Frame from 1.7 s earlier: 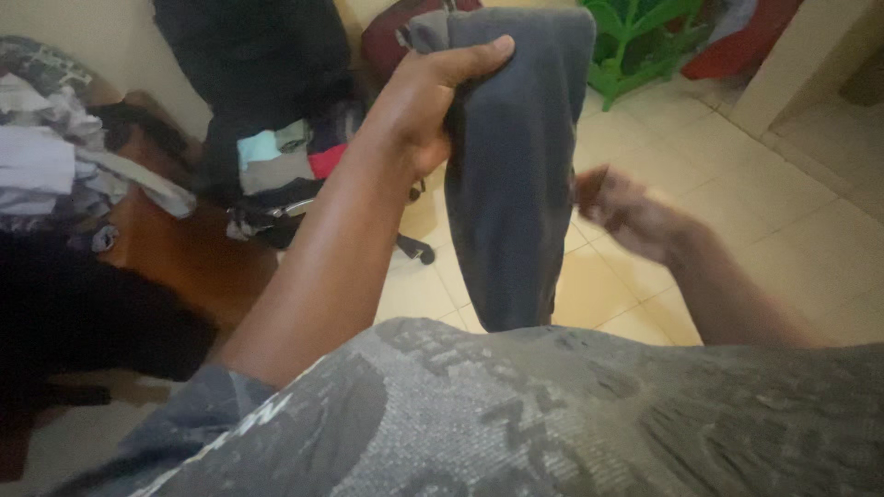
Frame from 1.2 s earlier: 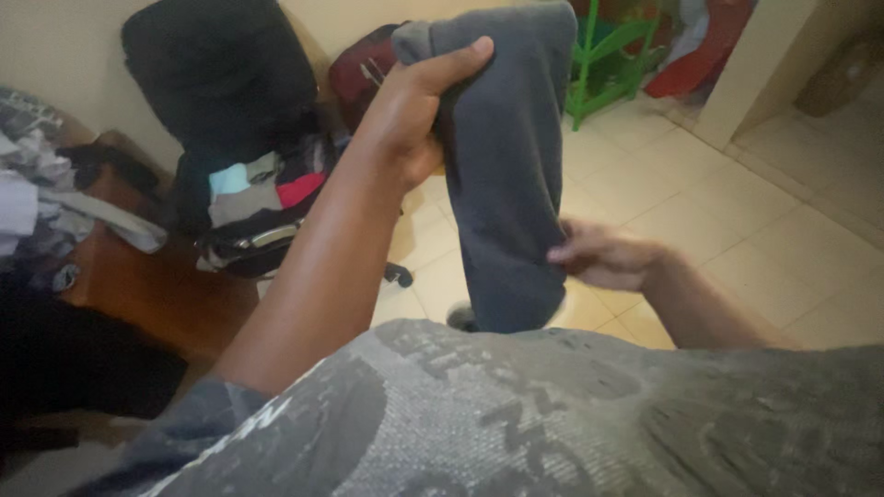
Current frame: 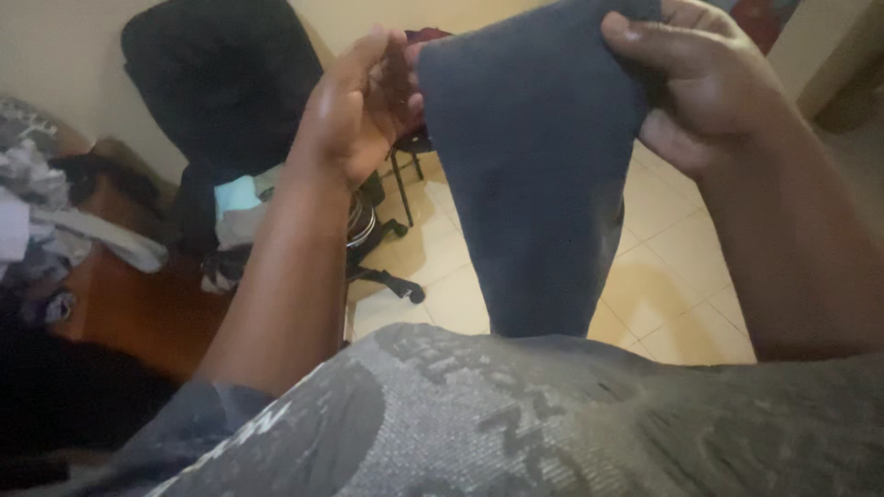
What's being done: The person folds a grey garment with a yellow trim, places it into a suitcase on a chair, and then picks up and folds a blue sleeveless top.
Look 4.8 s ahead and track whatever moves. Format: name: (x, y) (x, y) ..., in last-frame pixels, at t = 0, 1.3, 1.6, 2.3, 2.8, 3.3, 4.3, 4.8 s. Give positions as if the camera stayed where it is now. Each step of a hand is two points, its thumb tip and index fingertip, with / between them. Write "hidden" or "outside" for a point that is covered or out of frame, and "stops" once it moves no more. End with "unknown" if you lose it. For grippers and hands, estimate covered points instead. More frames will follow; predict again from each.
dark grey garment: (532, 159) (474, 102) (480, 127) (489, 125) (495, 103) (515, 172) (481, 192) (460, 151)
left hand: (380, 27)/(406, 50) outside outside/(432, 1) outside/(451, 6) (446, 6)/(428, 21) (450, 58)/(485, 80) (408, 171)/(398, 103) (390, 131)/(378, 97)
right hand: (613, 24)/(594, 28) (550, 134)/(527, 147) (546, 195)/(541, 213) (575, 235)/(545, 238) (573, 93)/(557, 97) (547, 102)/(524, 125) (512, 140)/(461, 88) (491, 97)/(469, 74)

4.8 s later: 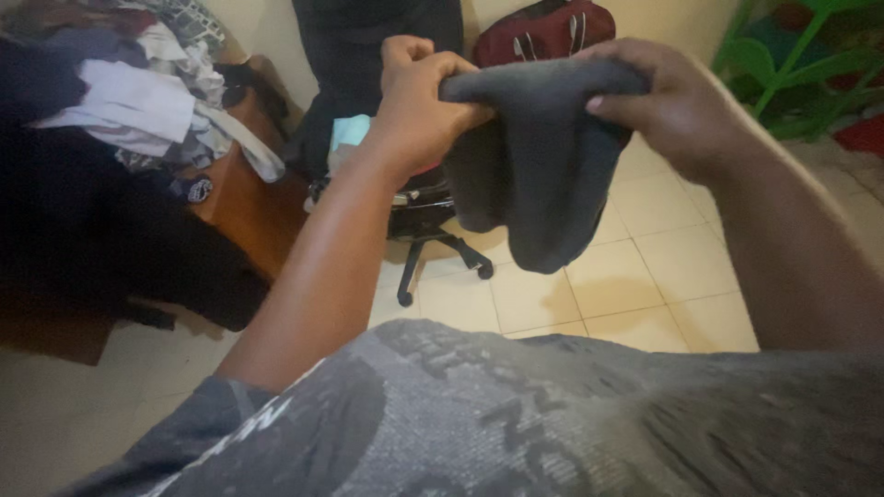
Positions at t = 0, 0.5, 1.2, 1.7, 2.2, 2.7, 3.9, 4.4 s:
dark grey garment: (541, 152) (504, 180) (619, 193) (705, 185) (711, 169) (584, 121) (407, 159) (364, 155)
left hand: (479, 114)/(478, 78) (480, 69)/(486, 73) (540, 46)/(585, 80) (666, 123)/(656, 118) (650, 101)/(646, 104) (546, 105)/(525, 91) (356, 168)/(410, 181) (349, 179)/(385, 180)
right hand: (591, 106)/(576, 77) (604, 124)/(564, 82) (829, 96)/(672, 138) (798, 93)/(754, 112) outside/(871, 87) (708, 157)/(656, 181) (439, 153)/(423, 160) (397, 114)/(379, 128)

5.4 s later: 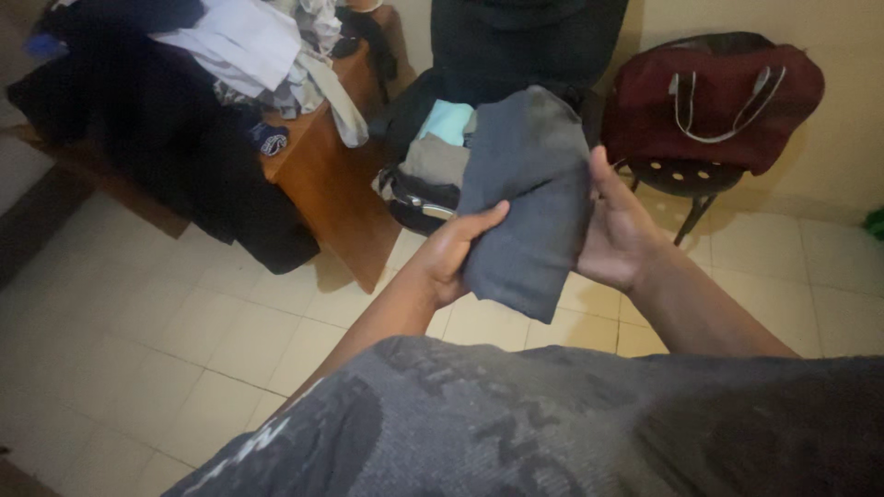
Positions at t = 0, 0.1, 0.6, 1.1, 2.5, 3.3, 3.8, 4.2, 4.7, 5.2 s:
dark grey garment: (528, 200) (525, 201) (463, 202) (368, 200) (396, 102) (449, 119) (424, 114) (404, 116) (426, 91) (472, 102)
left hand: (504, 202)/(529, 216) (504, 205)/(523, 221) (409, 128)/(414, 138) (380, 107)/(395, 137) outside/(337, 13) (387, 85)/(409, 125) (402, 114)/(419, 138) (403, 131)/(423, 133) (419, 80)/(444, 127) (470, 115)/(472, 137)
right hand: (603, 147)/(530, 171) (581, 149)/(531, 175) (473, 164)/(476, 170) (368, 192)/(373, 174) (460, 117)/(466, 133) (481, 101)/(478, 132) (475, 120)/(478, 145) (459, 115)/(479, 130) (446, 97)/(458, 115) (496, 94)/(494, 124)

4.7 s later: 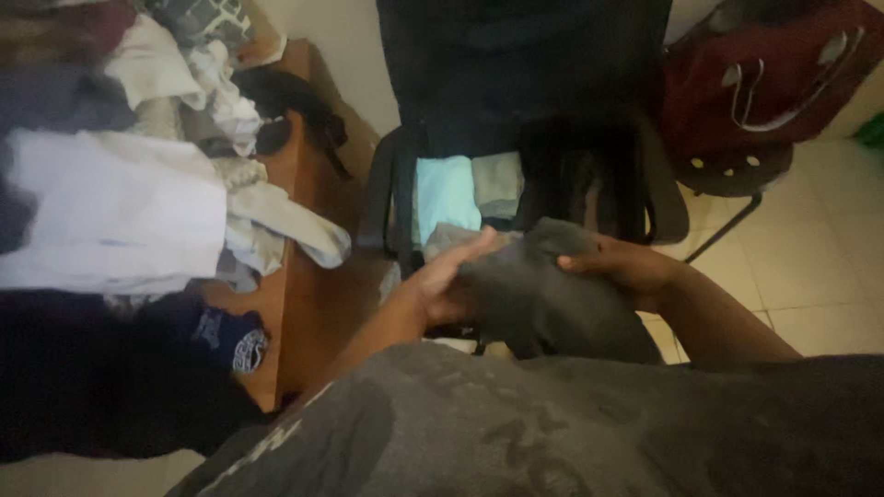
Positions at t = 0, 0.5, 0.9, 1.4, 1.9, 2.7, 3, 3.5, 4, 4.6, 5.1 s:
dark grey garment: (552, 293) (553, 212) (548, 210) (563, 150) (545, 159) (507, 207) stops
left hand: (485, 228)/(520, 260) (524, 207)/(518, 218) (523, 215)/(516, 241) (532, 197)/(521, 176) (534, 227)/(518, 225) (512, 379)/(524, 350) (493, 375)/(488, 366) (433, 413)/(420, 413) (446, 375)/(438, 380) (472, 336)/(472, 350) (400, 293)/(412, 289)
right hand: (555, 262)/(540, 242) (562, 179)/(551, 202) (560, 217)/(557, 224) (572, 199)/(571, 173) (550, 229)/(555, 222) (497, 367)/(496, 352) (477, 368)/(475, 331) (458, 320)/(456, 294) (468, 305)/(466, 298) (517, 256)/(507, 245) (374, 307)/(382, 315)

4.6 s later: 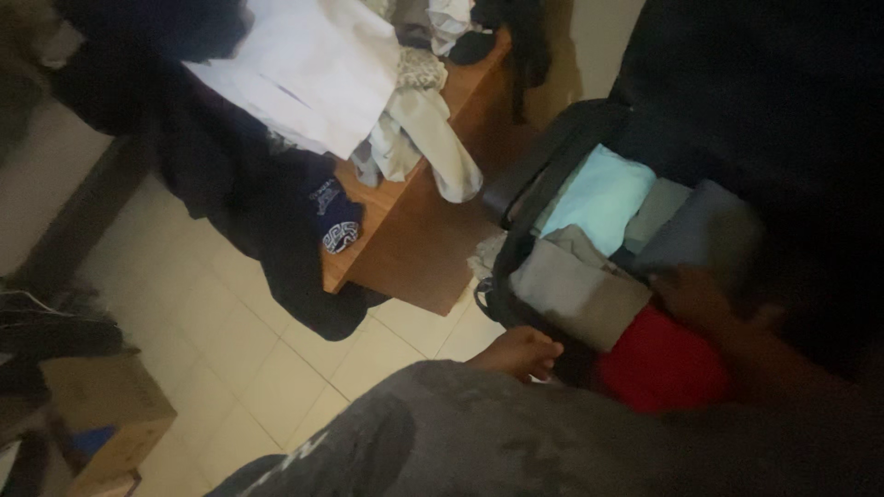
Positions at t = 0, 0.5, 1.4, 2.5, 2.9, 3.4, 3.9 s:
left hand: (561, 346)/(551, 354) (526, 269)/(538, 270) (246, 338)/(271, 365) (223, 113)/(277, 113) outside (244, 22)/(290, 31) outside
right hand: (656, 292)/(652, 274) (492, 265)/(492, 273) (252, 357)/(278, 345) (251, 103)/(257, 104) outside outside outside

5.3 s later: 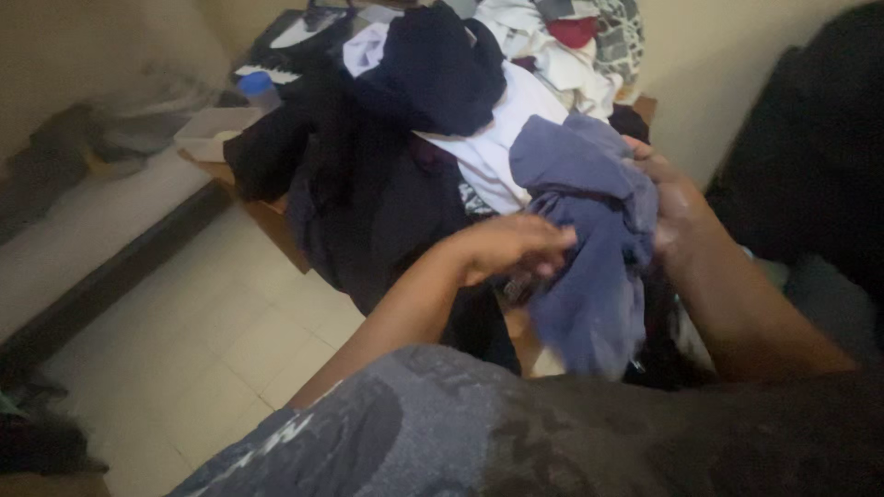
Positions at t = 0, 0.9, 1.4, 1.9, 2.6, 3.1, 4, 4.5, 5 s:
blue sleeveless top: (587, 228) (734, 420) outside outside hidden hidden hidden hidden hidden
left hand: (570, 235)/(565, 246) (780, 354)/(834, 408) outside outside unknown
right hand: (622, 156)/(597, 139) outside outside unknown

